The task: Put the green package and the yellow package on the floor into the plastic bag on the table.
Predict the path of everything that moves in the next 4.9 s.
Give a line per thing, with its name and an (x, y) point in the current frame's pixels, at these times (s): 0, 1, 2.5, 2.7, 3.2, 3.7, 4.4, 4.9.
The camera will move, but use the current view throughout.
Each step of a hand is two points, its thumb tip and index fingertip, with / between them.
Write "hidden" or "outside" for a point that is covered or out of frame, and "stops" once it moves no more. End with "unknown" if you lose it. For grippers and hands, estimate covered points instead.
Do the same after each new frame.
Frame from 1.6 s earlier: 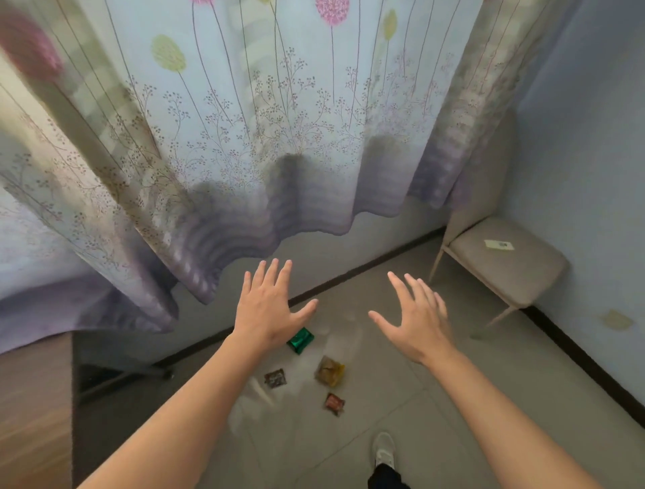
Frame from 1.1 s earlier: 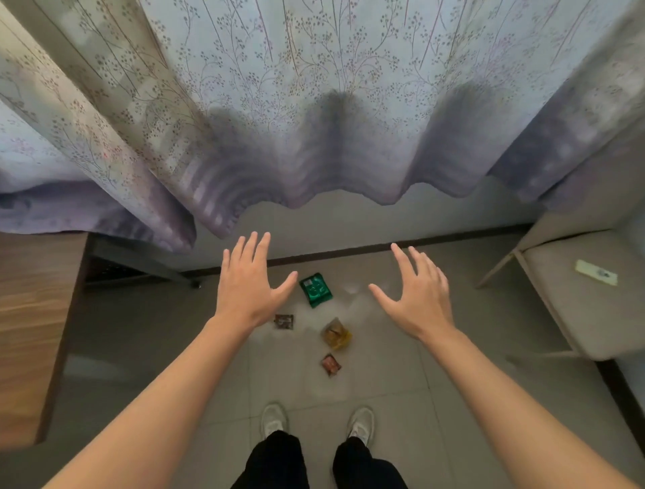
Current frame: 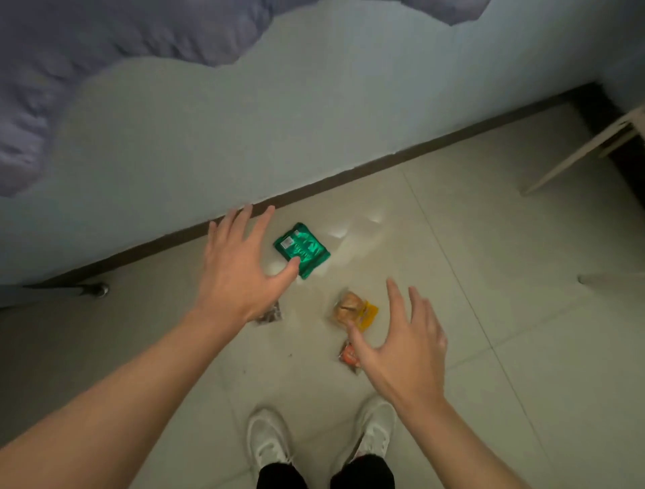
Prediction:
green foil package: (301, 249) (301, 249) (234, 163) hidden hidden hidden hidden hidden
yellow pastry package: (354, 311) (354, 311) (443, 201) outside hidden hidden hidden hidden
left hand: (295, 257)/(268, 205) (320, 268)/(305, 230) (293, 202)/(173, 91) unknown
right hand: (352, 319)/(394, 276) (320, 303)/(352, 287) (404, 253)/(427, 152) (586, 217)/outside unknown

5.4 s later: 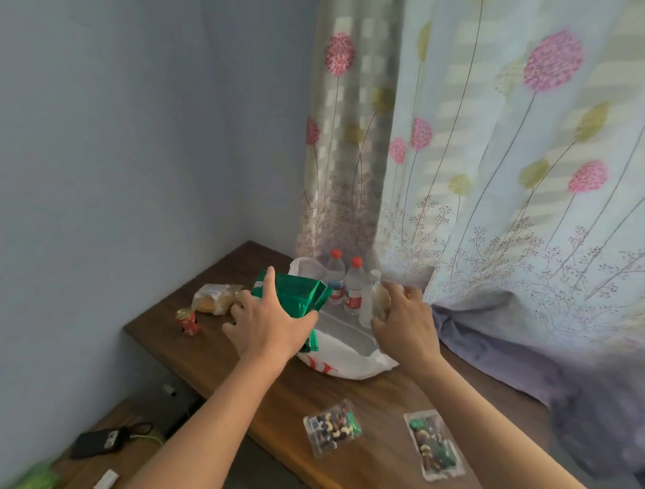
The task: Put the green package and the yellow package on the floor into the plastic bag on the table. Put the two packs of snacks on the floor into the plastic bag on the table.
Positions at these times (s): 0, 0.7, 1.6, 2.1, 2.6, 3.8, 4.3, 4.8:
green foil package: (292, 297) (324, 261) (329, 297) (325, 307) (325, 307) hidden hidden hidden
yellow pastry package: (382, 300) (372, 302) (359, 331) (356, 342) (356, 342) (356, 342) hidden hidden
left hand: (317, 304)/(267, 263) (342, 277)/(321, 246) (343, 312)/(323, 284) (334, 303)/(321, 278) (334, 297)/(341, 271) outside unknown
right hand: (379, 316)/(385, 282) (354, 300)/(373, 281) (347, 324)/(365, 308) (345, 313)/(374, 304) (355, 292)/(390, 285) unknown

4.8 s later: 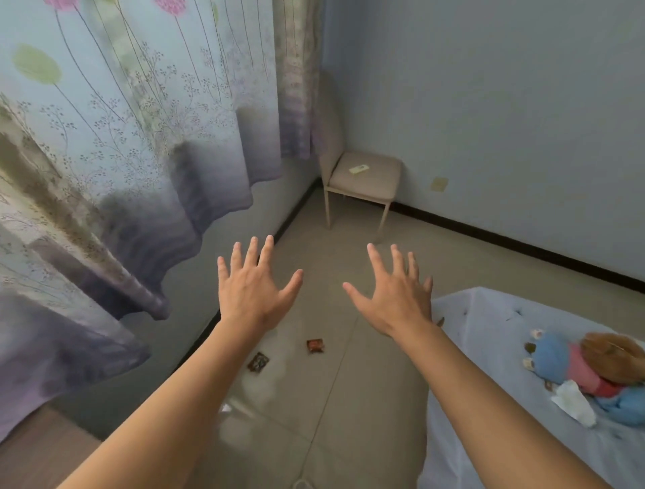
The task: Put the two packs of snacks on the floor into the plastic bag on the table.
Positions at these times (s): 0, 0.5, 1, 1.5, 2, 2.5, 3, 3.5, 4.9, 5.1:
small clear pack of mixed nuts: (259, 362) (259, 362) (259, 362) (259, 362) (259, 362) (259, 362) (259, 360) (261, 351) (222, 234) (204, 221)
small orange-label snack pack: (315, 346) (315, 346) (315, 346) (315, 346) (315, 346) (315, 346) (309, 348) (299, 333) (274, 210) (267, 192)
left hand: (300, 269)/(269, 233) (269, 263)/(241, 249) (268, 253)/(239, 251) (274, 287)/(252, 285) (277, 331)/(259, 330) (271, 347)/(254, 345) (269, 355)/(258, 355) (267, 349)/(261, 348) (235, 235)/(218, 231) (218, 220)/(198, 218)
right hand: (346, 281)/(373, 241) (312, 268)/(326, 241) (307, 254)/(309, 234) (301, 287)/(298, 268) (305, 326)/(304, 310) (303, 349)/(303, 332) (302, 355)/(301, 341) (296, 341)/(292, 329) (270, 224)/(261, 199) (265, 207)/(252, 181)

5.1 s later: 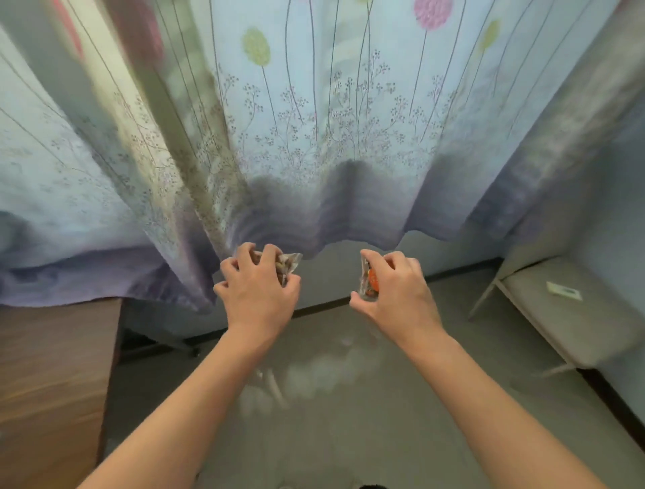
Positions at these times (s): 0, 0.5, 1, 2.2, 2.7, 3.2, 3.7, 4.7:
small clear pack of mixed nuts: (279, 265) (137, 287) outside hidden outside outside outside outside
small orange-label snack pack: (371, 278) (302, 236) (111, 334) outside outside outside outside outside
left hand: (292, 273)/(278, 257) (165, 284)/(129, 271) outside unknown
right hand: (352, 295)/(365, 254) (287, 259)/(284, 205) (75, 390)/(40, 304) outside outside outside outside outside

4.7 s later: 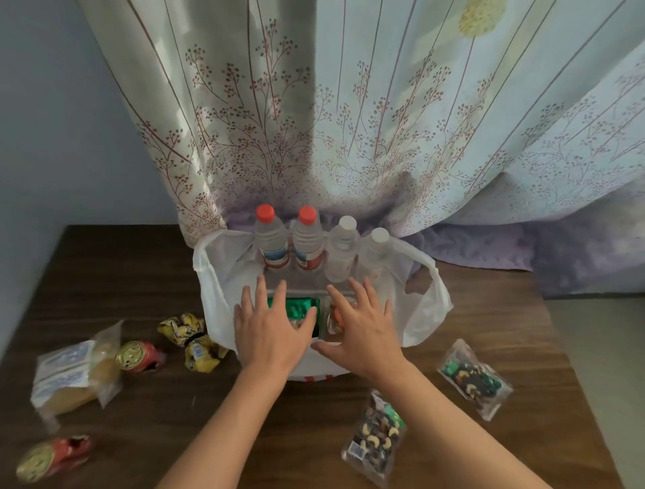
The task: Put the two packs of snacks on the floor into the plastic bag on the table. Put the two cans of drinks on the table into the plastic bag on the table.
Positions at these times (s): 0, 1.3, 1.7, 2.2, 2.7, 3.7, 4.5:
left hand: (314, 304)/(282, 275) (289, 364)/(240, 311) outside/(111, 443) outside outside outside (64, 470)/(39, 453)
right hand: (311, 338)/(330, 281) (344, 340)/(359, 273) (283, 406)/(279, 325) outside/(128, 403) outside/(108, 421) (38, 424)/(32, 360) (126, 385)/(126, 353)

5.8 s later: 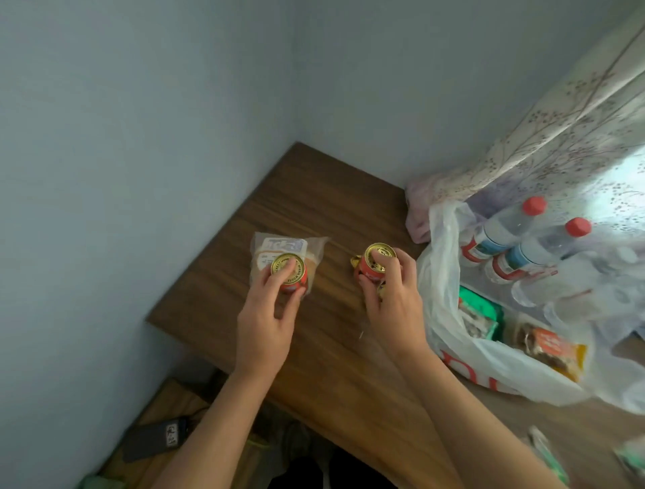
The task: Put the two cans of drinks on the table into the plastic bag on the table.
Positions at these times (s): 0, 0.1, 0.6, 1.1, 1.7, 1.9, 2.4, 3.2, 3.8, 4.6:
small red can with gold lid: (288, 273) (308, 264) (470, 262) (555, 273) (525, 259) (507, 258) (482, 258) (476, 265) stops
small red can with gold lid: (377, 262) (395, 262) (569, 313) outside (571, 282) (545, 278) (516, 276) (500, 280) stops
left hand: (304, 295)/(293, 263) (321, 288)/(313, 252) (481, 296)/(488, 247) (564, 304)/(574, 264) (533, 278)/(543, 252) (512, 277)/(522, 254) (485, 274)/(493, 254) (476, 281)/(484, 262) (507, 284)/(501, 242) (507, 328)/(477, 251)
right hand: (363, 279)/(375, 254) (377, 277)/(390, 253) (540, 333)/(579, 306) outside (553, 289)/(575, 275) (526, 284)/(548, 270) (501, 283)/(519, 268) (488, 288)/(499, 276) (530, 292)/(559, 263) (619, 346)/outside

